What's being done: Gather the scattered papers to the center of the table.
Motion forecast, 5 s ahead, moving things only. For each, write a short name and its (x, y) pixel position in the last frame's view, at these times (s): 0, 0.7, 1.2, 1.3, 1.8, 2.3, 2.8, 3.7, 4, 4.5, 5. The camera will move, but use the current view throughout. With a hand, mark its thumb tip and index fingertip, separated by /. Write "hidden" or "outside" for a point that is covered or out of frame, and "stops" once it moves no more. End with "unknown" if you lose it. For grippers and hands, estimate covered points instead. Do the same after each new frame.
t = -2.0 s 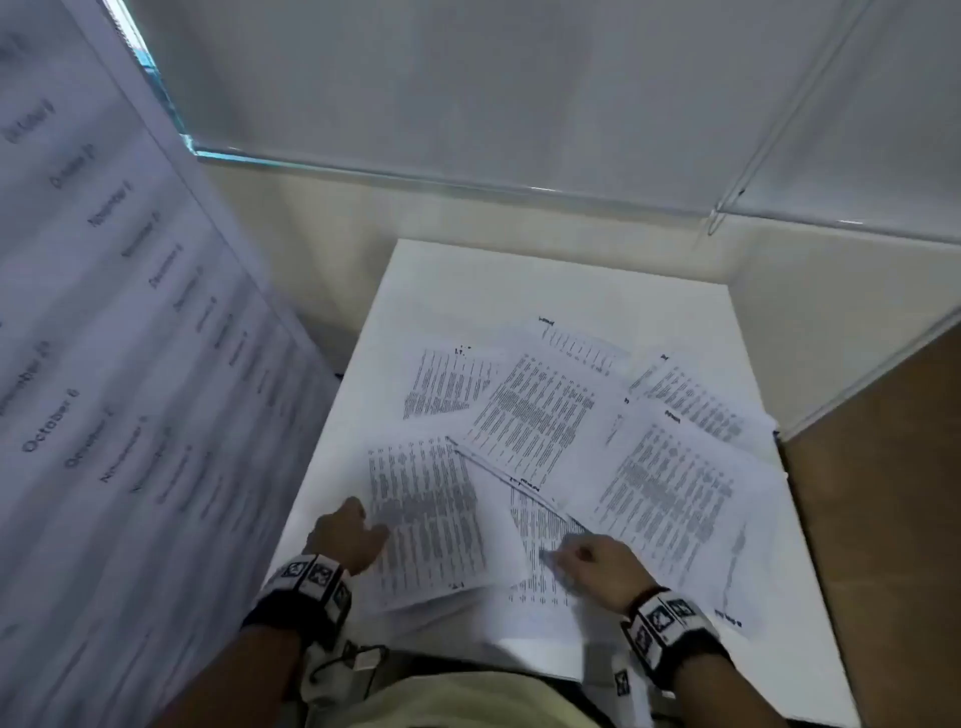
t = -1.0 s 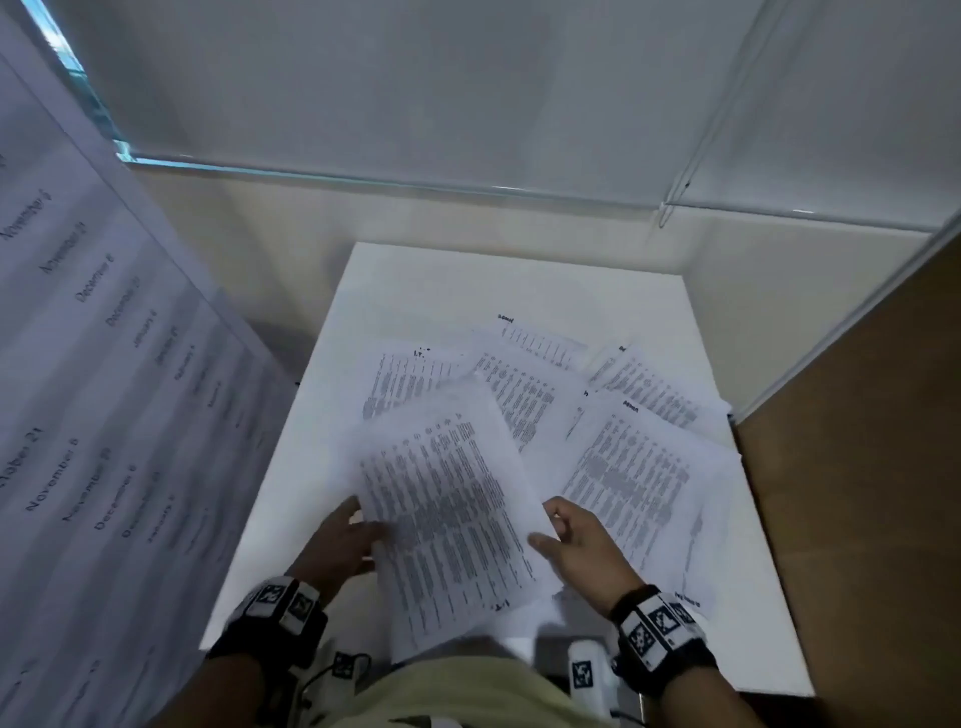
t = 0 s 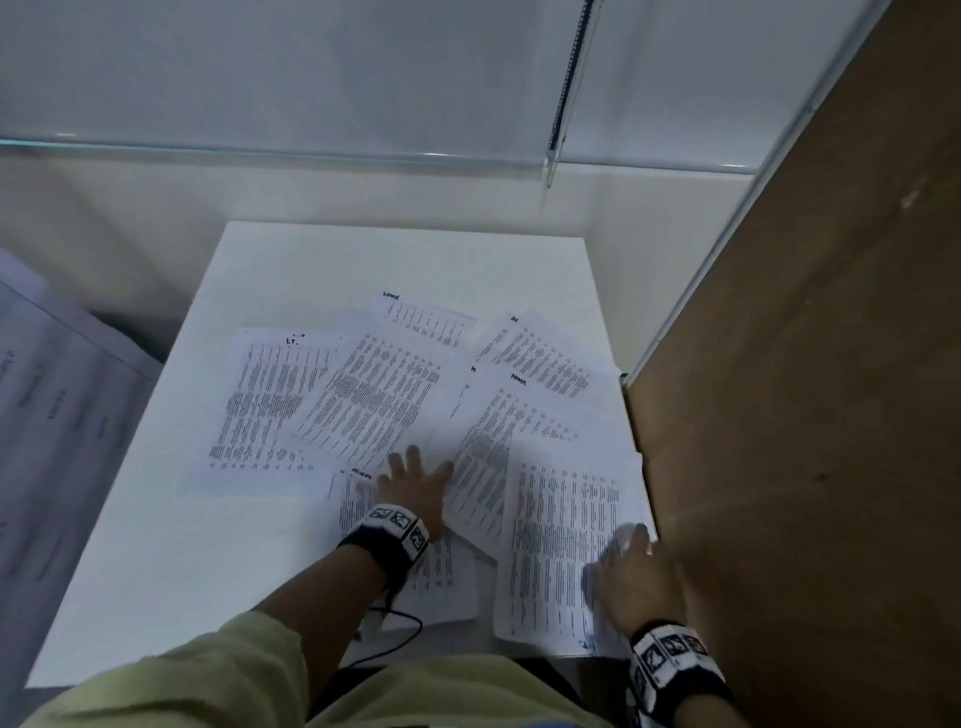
printed paper sheet: (568, 543) (587, 530) (587, 530) hidden hidden hidden hidden hidden hidden hidden hidden
printed paper sheet: (493, 450) (451, 431) (463, 439) (499, 457) (540, 534) (522, 520) (522, 520) hidden hidden hidden hidden
printed paper sheet: (372, 393) (372, 393) (372, 393) (372, 393) (383, 398) (389, 397) (494, 457) (546, 523) (546, 523) (546, 523) hidden
printed paper sheet: (420, 563) (420, 563) (420, 563) (420, 563) (420, 563) (420, 563) (420, 563) (412, 505) (415, 499) (418, 482) (540, 529)
left hand: (441, 530)/(446, 470) (395, 402)/(421, 396) (345, 478)/(378, 453) (334, 480)/(357, 456) (351, 460)/(309, 461) (386, 479)/(394, 458) (435, 545)/(446, 525) (364, 523)/(337, 485) (358, 497)/(380, 461) (319, 484)/(338, 440) (249, 477)/(214, 451)
right hand: (599, 567)/(623, 556) (525, 498)/(525, 523) (531, 463)/(534, 464) (569, 488)/(583, 491) (602, 540)/(636, 520) (527, 511)/(539, 508) (558, 513)/(582, 517) (430, 546)/(453, 508) (433, 523)/(459, 501) (486, 499)/(487, 505) (581, 529)/(612, 535)

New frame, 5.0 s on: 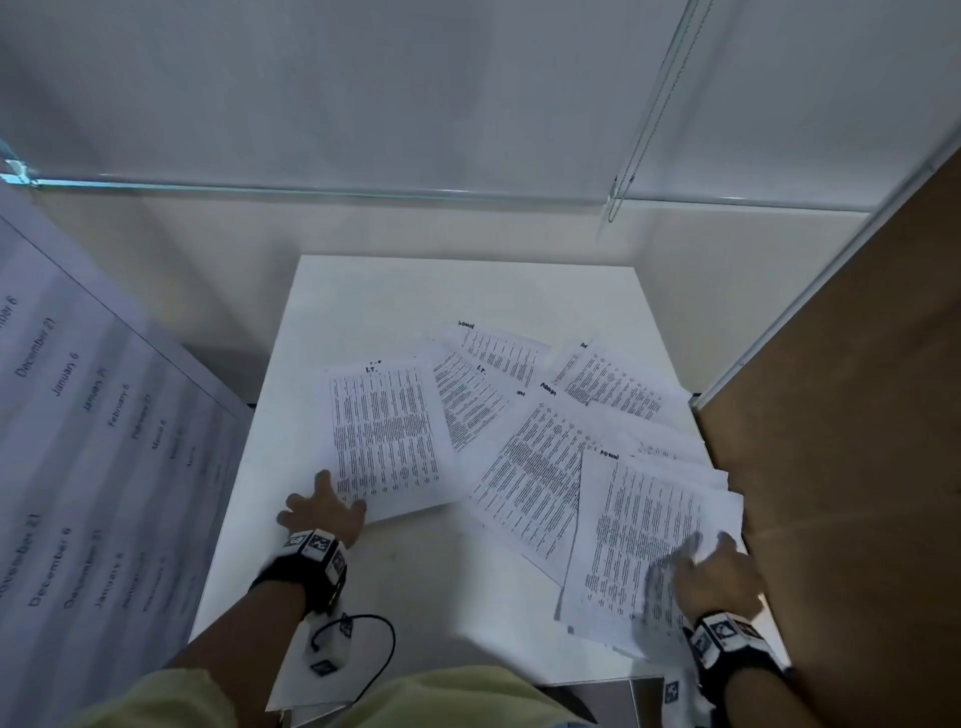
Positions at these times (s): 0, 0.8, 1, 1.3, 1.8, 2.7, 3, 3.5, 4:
printed paper sheet: (646, 548) (658, 532) (658, 532) (658, 532) hidden hidden hidden hidden hidden
printed paper sheet: (386, 432) (383, 473) (406, 491) (463, 504) (621, 533) (641, 541) (659, 533) (659, 533) hidden
printed paper sheet: (468, 393) (468, 393) (468, 393) (468, 393) (468, 393) (443, 403) (394, 425) (503, 454) (652, 541)
left hand: (361, 502)/(323, 478) (345, 553)/(340, 524) (365, 577)/(362, 544) (409, 602)/(420, 579) (427, 501)/(411, 503) (418, 471)/(370, 465) (370, 494)/(369, 485) (481, 563)/(472, 521) (456, 519)/(440, 511)
right hand: (689, 547)/(715, 552) (499, 523)/(508, 519) (477, 509)/(494, 501) (508, 513)/(527, 501) (677, 549)/(670, 540) (666, 550)/(674, 525) (576, 525)/(577, 528) (522, 499)/(526, 508) (691, 582)/(733, 579)

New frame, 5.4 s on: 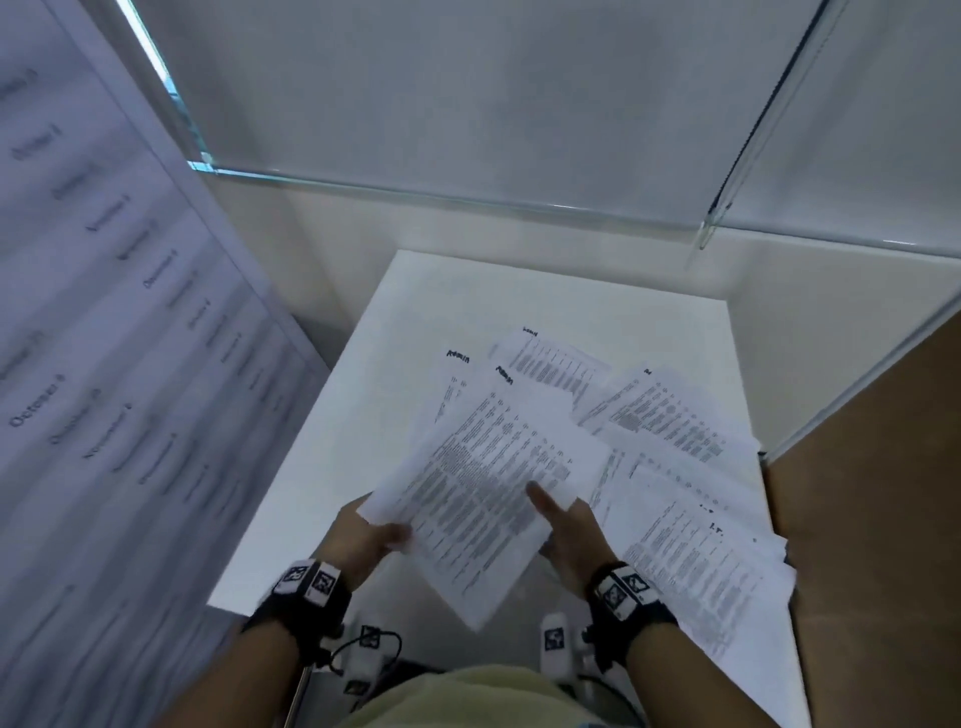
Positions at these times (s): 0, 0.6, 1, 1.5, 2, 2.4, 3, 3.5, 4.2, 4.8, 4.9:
printed paper sheet: (483, 488) (677, 599) (672, 598) (686, 557) (686, 557) (686, 557) hidden hidden hidden hidden hidden
printed paper sheet: (551, 368) (551, 368) (551, 368) (558, 370) (542, 455) (513, 490) (667, 591) hidden hidden hidden hidden
stack of printed papers: hidden hidden hidden hidden hidden hidden hidden (633, 577) (617, 553) (608, 545) (602, 549)
left hand: (408, 538)/(414, 509) (452, 547)/(455, 545) (508, 486)/(511, 458) (513, 436)/(531, 423) (492, 550)/(515, 548) (457, 591)/(471, 551) (560, 540)/(559, 502) (590, 541)/(567, 494) (575, 436)/(573, 405) (575, 448)/(557, 432) (566, 450)/(556, 440)
right hand: (519, 488)/(527, 507) (716, 621)/(731, 620) (690, 616)/(707, 608) (618, 577)/(638, 599) (579, 517)/(581, 548) (554, 522)/(578, 538) (687, 627)/(728, 671) (681, 598)/(724, 620) (665, 567)/(706, 577) (659, 572)/(701, 579) (652, 576)/(695, 580)

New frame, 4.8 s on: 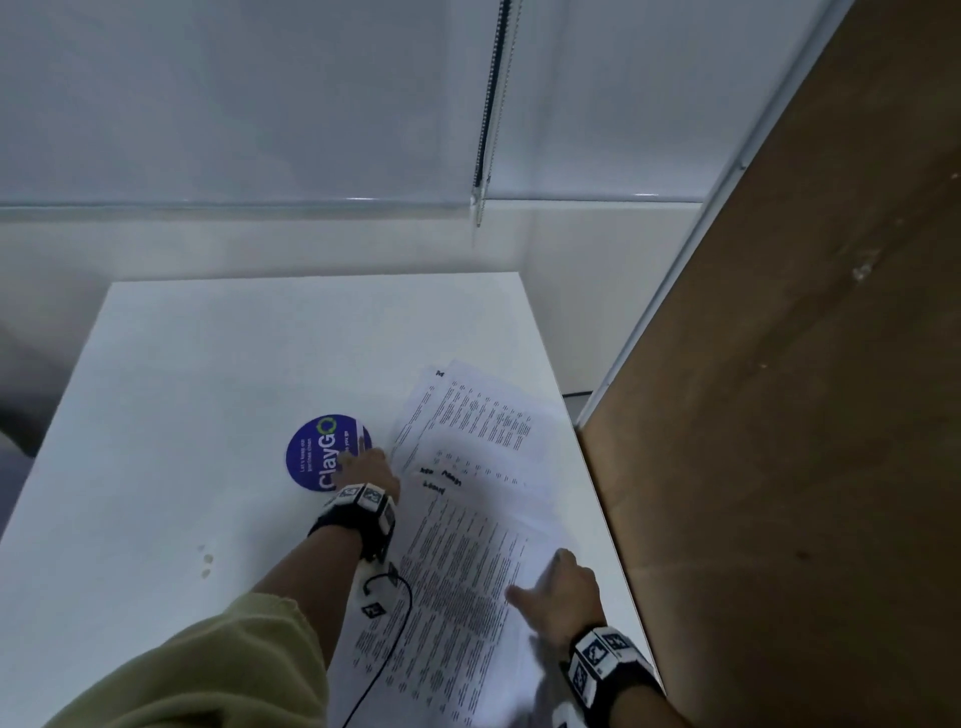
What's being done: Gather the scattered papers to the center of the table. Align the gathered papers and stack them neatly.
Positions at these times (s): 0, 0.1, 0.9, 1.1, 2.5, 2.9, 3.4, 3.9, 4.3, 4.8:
stack of printed papers: (451, 578) (445, 586) (412, 613) (401, 614) (306, 557) (294, 562) (279, 582) (274, 646) (272, 606) (273, 682)
left hand: (396, 479)/(374, 464) (385, 486)/(373, 477) (372, 620)/(359, 601) (350, 635)/(350, 613) (224, 568)/(185, 533) (202, 541)/(180, 528) (184, 539)/(188, 500) (241, 604)/(261, 534) (138, 634)/(151, 592) (171, 671)/(167, 642)
right hand: (503, 589)/(544, 575) (498, 596)/(539, 579) (440, 604)/(475, 554) (455, 599)/(503, 556) (386, 567)/(399, 535) (376, 548)/(383, 539) (372, 547)/(363, 546) (280, 556)/(306, 554) (377, 601)/(484, 508) (384, 639)/(403, 615)

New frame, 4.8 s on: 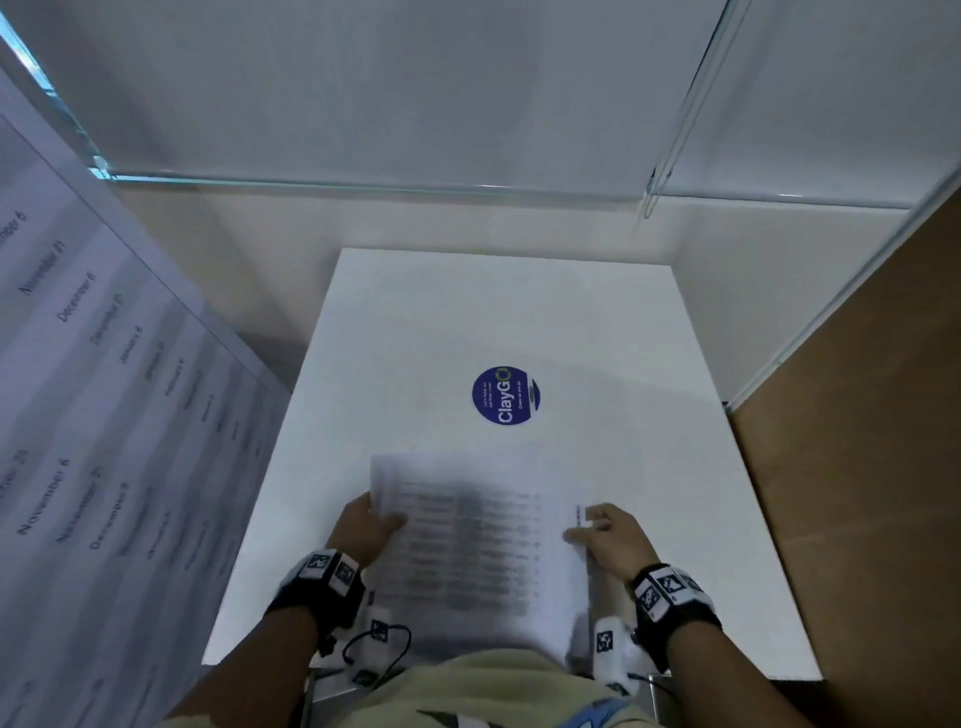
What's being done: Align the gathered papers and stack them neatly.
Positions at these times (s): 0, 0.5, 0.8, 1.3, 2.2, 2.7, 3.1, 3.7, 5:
stack of printed papers: (480, 548) (476, 559) (478, 550) (497, 432) (504, 459) (503, 458) (499, 458) (498, 466) (496, 482)
left hand: (419, 517)/(403, 504) (432, 546)/(407, 524) (432, 541)/(421, 542) (424, 453)/(416, 434) (399, 446)/(405, 459) (406, 428)/(410, 439) (411, 428)/(419, 434) (411, 427)/(414, 441) (401, 482)/(404, 485)
right hand: (566, 538)/(577, 526) (544, 540)/(579, 530) (537, 545)/(581, 507) (579, 460)/(575, 461) (615, 437)/(591, 434) (601, 427)/(585, 434) (597, 425)/(581, 442) (588, 430)/(579, 458) (572, 500)/(572, 483)

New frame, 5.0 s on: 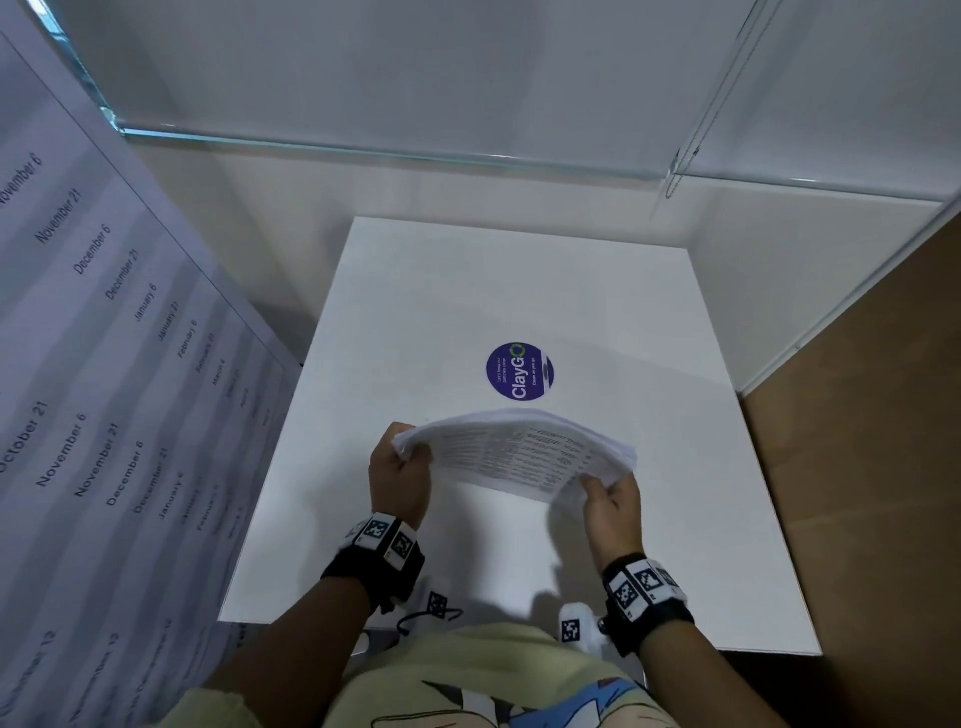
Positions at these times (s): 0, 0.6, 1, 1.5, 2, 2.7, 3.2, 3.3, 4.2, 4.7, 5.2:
stack of printed papers: (515, 453) (514, 443) (490, 433) (512, 427) (507, 378) (497, 427) (519, 468) (518, 472) (524, 457) stops
left hand: (422, 449)/(424, 452) (422, 436)/(443, 421) (421, 392)/(424, 393) (433, 380)/(388, 324) (440, 376)/(442, 365) (446, 429)/(449, 414) (450, 522)/(462, 498) (453, 519)/(460, 502) (487, 469)/(474, 430) (506, 465)/(497, 428) (508, 463)/(498, 428)
right hand: (590, 474)/(590, 457) (595, 459)/(594, 437) (566, 440)/(624, 390) (590, 399)/(581, 385) (578, 410)/(572, 389) (571, 442)/(558, 435) (579, 452)/(570, 450) (578, 449)/(582, 450) (558, 454)/(573, 435) (511, 470)/(522, 435) (510, 468)/(522, 434)

